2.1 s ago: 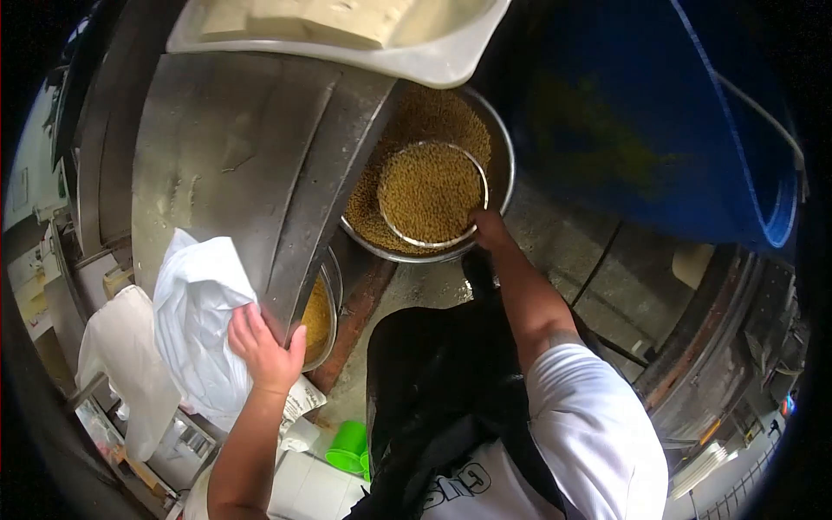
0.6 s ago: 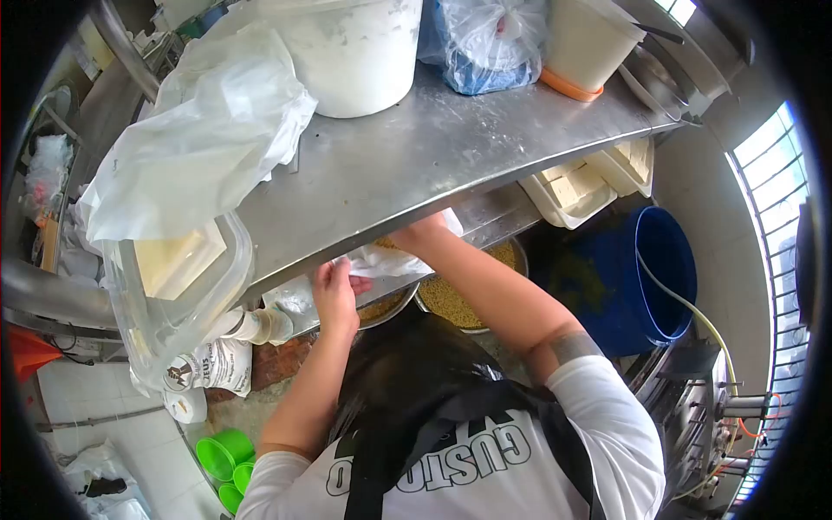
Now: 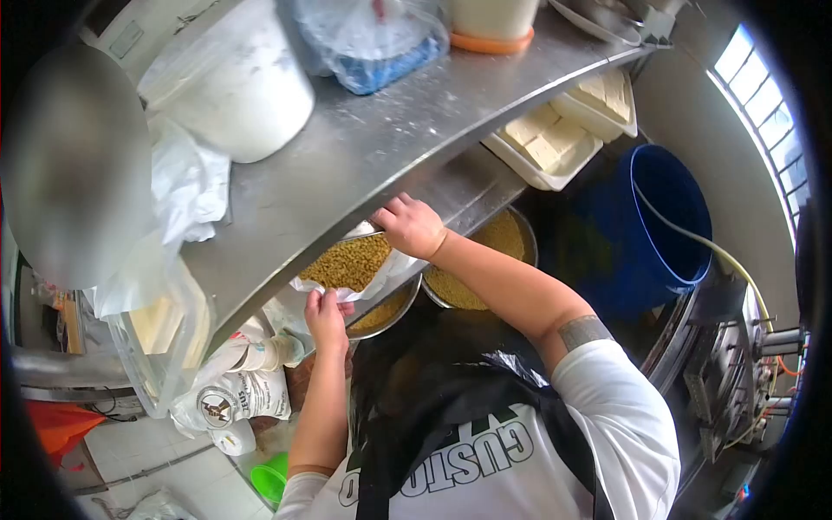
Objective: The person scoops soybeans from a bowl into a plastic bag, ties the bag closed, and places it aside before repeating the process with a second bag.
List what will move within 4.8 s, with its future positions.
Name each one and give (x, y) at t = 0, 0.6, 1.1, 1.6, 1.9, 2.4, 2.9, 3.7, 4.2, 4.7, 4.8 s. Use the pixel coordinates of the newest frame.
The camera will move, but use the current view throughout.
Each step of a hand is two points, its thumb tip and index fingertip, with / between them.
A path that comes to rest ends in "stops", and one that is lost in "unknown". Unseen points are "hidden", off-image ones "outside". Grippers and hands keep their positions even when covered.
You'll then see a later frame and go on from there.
small steel bowl: (364, 238) (494, 214) (522, 293) (509, 233) (489, 254) (476, 282) (482, 279) (497, 268) (364, 254) (342, 267) (354, 254)
white plastic bag: (358, 270) (349, 246) (345, 242) (345, 242) (345, 242) (345, 242) (345, 242) (375, 258) (355, 281) (349, 282) (357, 278)
left hand: (330, 285)/(332, 285) (339, 303)/(344, 303) (454, 266)/(448, 224) (434, 269)/(436, 230) (435, 271)/(435, 231) (431, 271)/(432, 233) (435, 268)/(436, 230) (313, 217)/(301, 209) (304, 235)/(296, 220) (268, 285)/(267, 276) (279, 273)/(280, 263)
right hand: (386, 227)/(364, 209) (532, 238)/(533, 218) (535, 310)/(533, 308) (503, 242)/(522, 227) (499, 250)/(505, 232) (494, 292)/(493, 294) (504, 296)/(503, 295) (537, 302)/(530, 282) (387, 249)/(387, 244) (345, 238)/(348, 218) (351, 223)/(350, 205)

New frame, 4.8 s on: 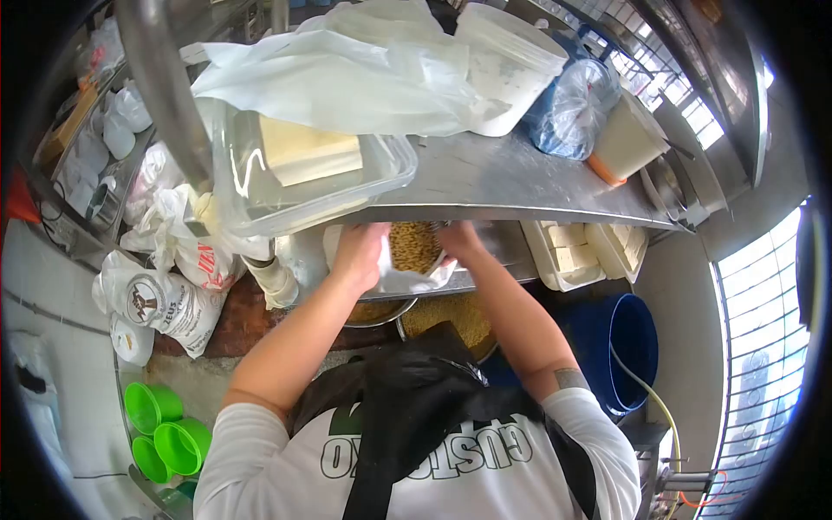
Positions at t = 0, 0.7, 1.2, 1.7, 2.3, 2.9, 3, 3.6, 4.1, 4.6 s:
small steel bowl: (416, 244) (412, 226) (511, 284) (482, 364) (485, 316) (437, 337) (435, 342) (440, 321) (491, 349) (529, 330)
white plastic bag: (410, 264) (384, 261) (396, 241) stops
left hand: (382, 214)/(386, 207) (347, 181)/(338, 171) (343, 236)/(323, 215) (473, 299)/(480, 262) (455, 294)/(462, 256) (450, 296)/(461, 256) unknown
right hand: (435, 220)/(437, 207) (442, 229)/(438, 217) (530, 318)/(535, 304) (491, 382)/(496, 377) (482, 327)/(502, 320) (449, 323)/(454, 312) (448, 327)/(453, 324) (452, 339)/(450, 339) (506, 375)/(504, 365) (553, 364)/(551, 348)

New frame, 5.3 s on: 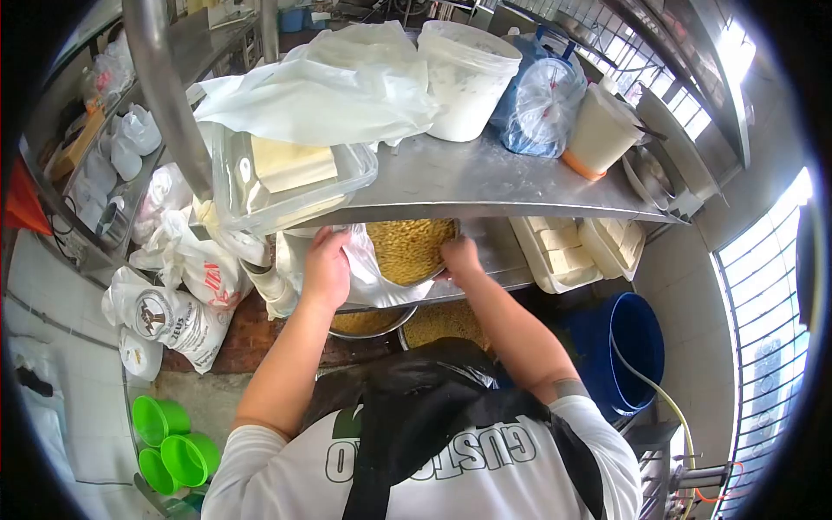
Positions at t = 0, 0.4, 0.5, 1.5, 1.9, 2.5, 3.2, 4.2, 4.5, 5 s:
small steel bowl: (412, 250) (397, 245) (418, 240) (504, 257) (498, 360) (474, 357) hidden (452, 340) (480, 342) (540, 354)
white plastic bag: (383, 269) (378, 270) (387, 266) (373, 258) (393, 248) stops
left hand: (345, 231)/(345, 227) (330, 213)/(330, 195) (329, 210)/(329, 197) (331, 223)/(322, 214) (468, 321)/(464, 295) (471, 308)/(475, 275) (459, 305)/(471, 274) (462, 305)/(475, 275) (466, 306)/(471, 275) (433, 275)/(404, 236)
right hand: (441, 244)/(439, 238) (425, 233)/(433, 217) (444, 228)/(449, 223) (525, 287)/(537, 269) (510, 383)/(514, 375) (488, 377)/(487, 371) (468, 314)/(476, 309) (470, 357)/(468, 359) (493, 364)/(492, 359) (560, 385)/(558, 377)

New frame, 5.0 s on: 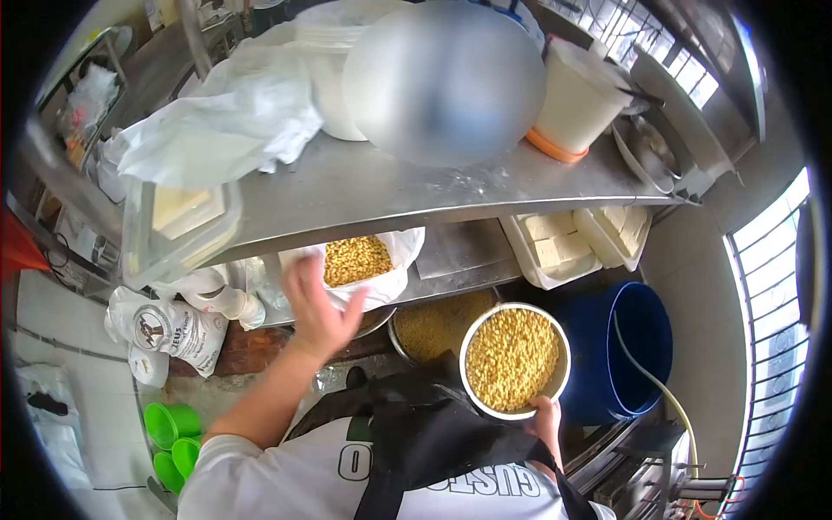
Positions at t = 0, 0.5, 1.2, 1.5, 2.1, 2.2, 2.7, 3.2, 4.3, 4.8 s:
small steel bowl: (515, 360) (395, 251) (376, 249) (369, 242) (379, 224) (378, 224) (412, 222) (470, 248) (453, 316) (453, 316)
white plastic bag: (361, 266) (346, 278) (348, 278) (342, 271) (340, 265) (338, 264) (345, 264) (343, 257) (364, 268) (372, 275)
left hand: (361, 287)/(317, 251) (289, 217)/(288, 207) (263, 233)/(268, 214) (248, 220)/(256, 204) (252, 216)/(260, 201) (247, 215)/(254, 201) (253, 218)/(261, 204) (283, 245)/(280, 234) (303, 218)/(300, 214) (281, 203)/(287, 194)
right hand: (537, 395)/(536, 384) (435, 251)/(431, 238) (418, 244)/(427, 210) (408, 226)/(411, 214) (390, 229)/(393, 229) (388, 234)/(385, 226) (416, 227)/(419, 199) (485, 288)/(491, 272) (396, 201)/(400, 185) (440, 164)/(428, 154)

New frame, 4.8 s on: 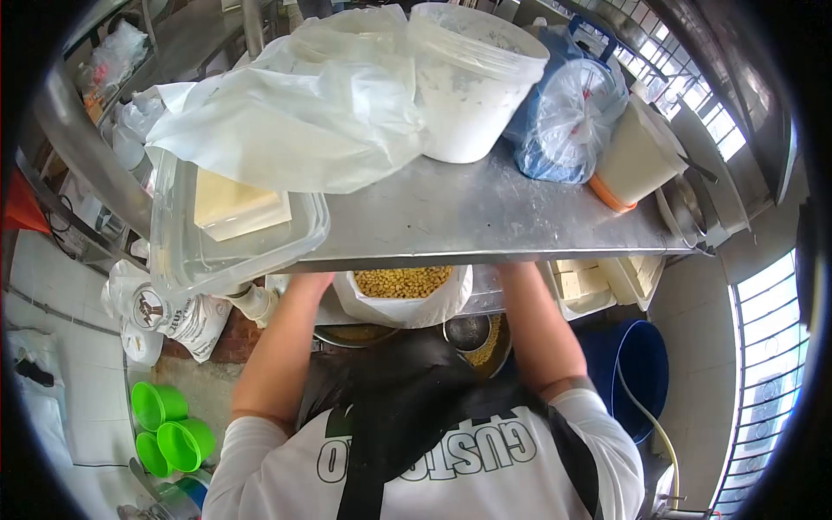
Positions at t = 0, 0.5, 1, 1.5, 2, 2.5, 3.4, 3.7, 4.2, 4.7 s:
white plastic bag: (403, 290) (421, 299) (416, 296) (410, 296) (411, 297) (405, 294) (408, 299) (408, 298) (409, 295) (403, 289)
left hand: (321, 209)/(328, 198) (433, 282)/(416, 279) (418, 298)/(416, 292) (422, 273)/(420, 260) (423, 287)/(419, 274) (403, 301)/(398, 295) (420, 279)/(419, 274) (415, 277)/(416, 271) (407, 283)/(400, 275) (354, 310)/(379, 310)
right hand: (503, 190)/(489, 175) (428, 225)/(428, 215) (434, 255)/(427, 244) (429, 257)/(435, 264) (424, 265)/(414, 265) (432, 270)/(431, 263) (434, 263)/(429, 276) (426, 276)/(420, 278) (431, 273)/(434, 266) (408, 279)/(409, 266)

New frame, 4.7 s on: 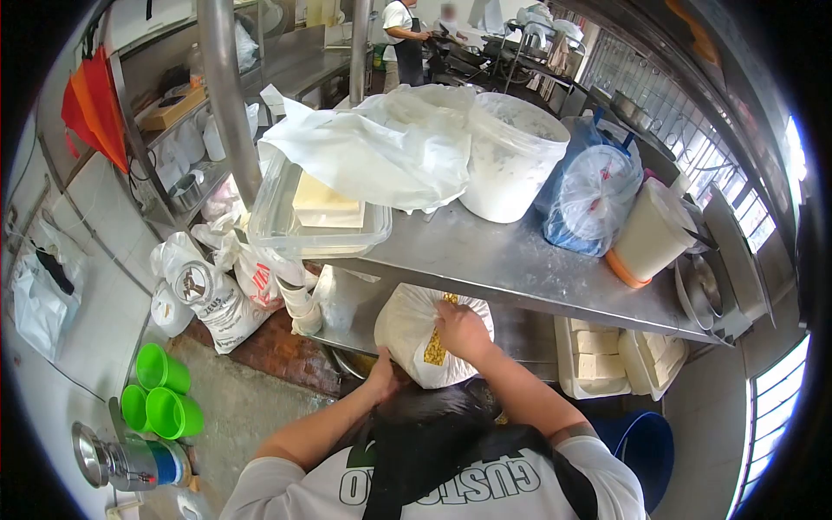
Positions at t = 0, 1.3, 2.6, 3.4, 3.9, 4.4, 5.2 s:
white plastic bag: (432, 337) (508, 334) stops
white plastic bag: (43, 299) (43, 299) (43, 299) (43, 299) (34, 303) (50, 317) (160, 482)
left hand: (384, 340)/(406, 349) (413, 408)/(411, 399) (135, 407)/(134, 410) (62, 315)/(58, 316) (50, 318)/(49, 313) (85, 333)/(86, 334) (165, 423)/(166, 397)
right hand: (438, 320)/(441, 309) (537, 287)/(546, 274) (124, 340)/(129, 345) (136, 300)/(139, 300) (116, 312)/(120, 311) (118, 330)/(124, 328) (212, 489)/(214, 481)

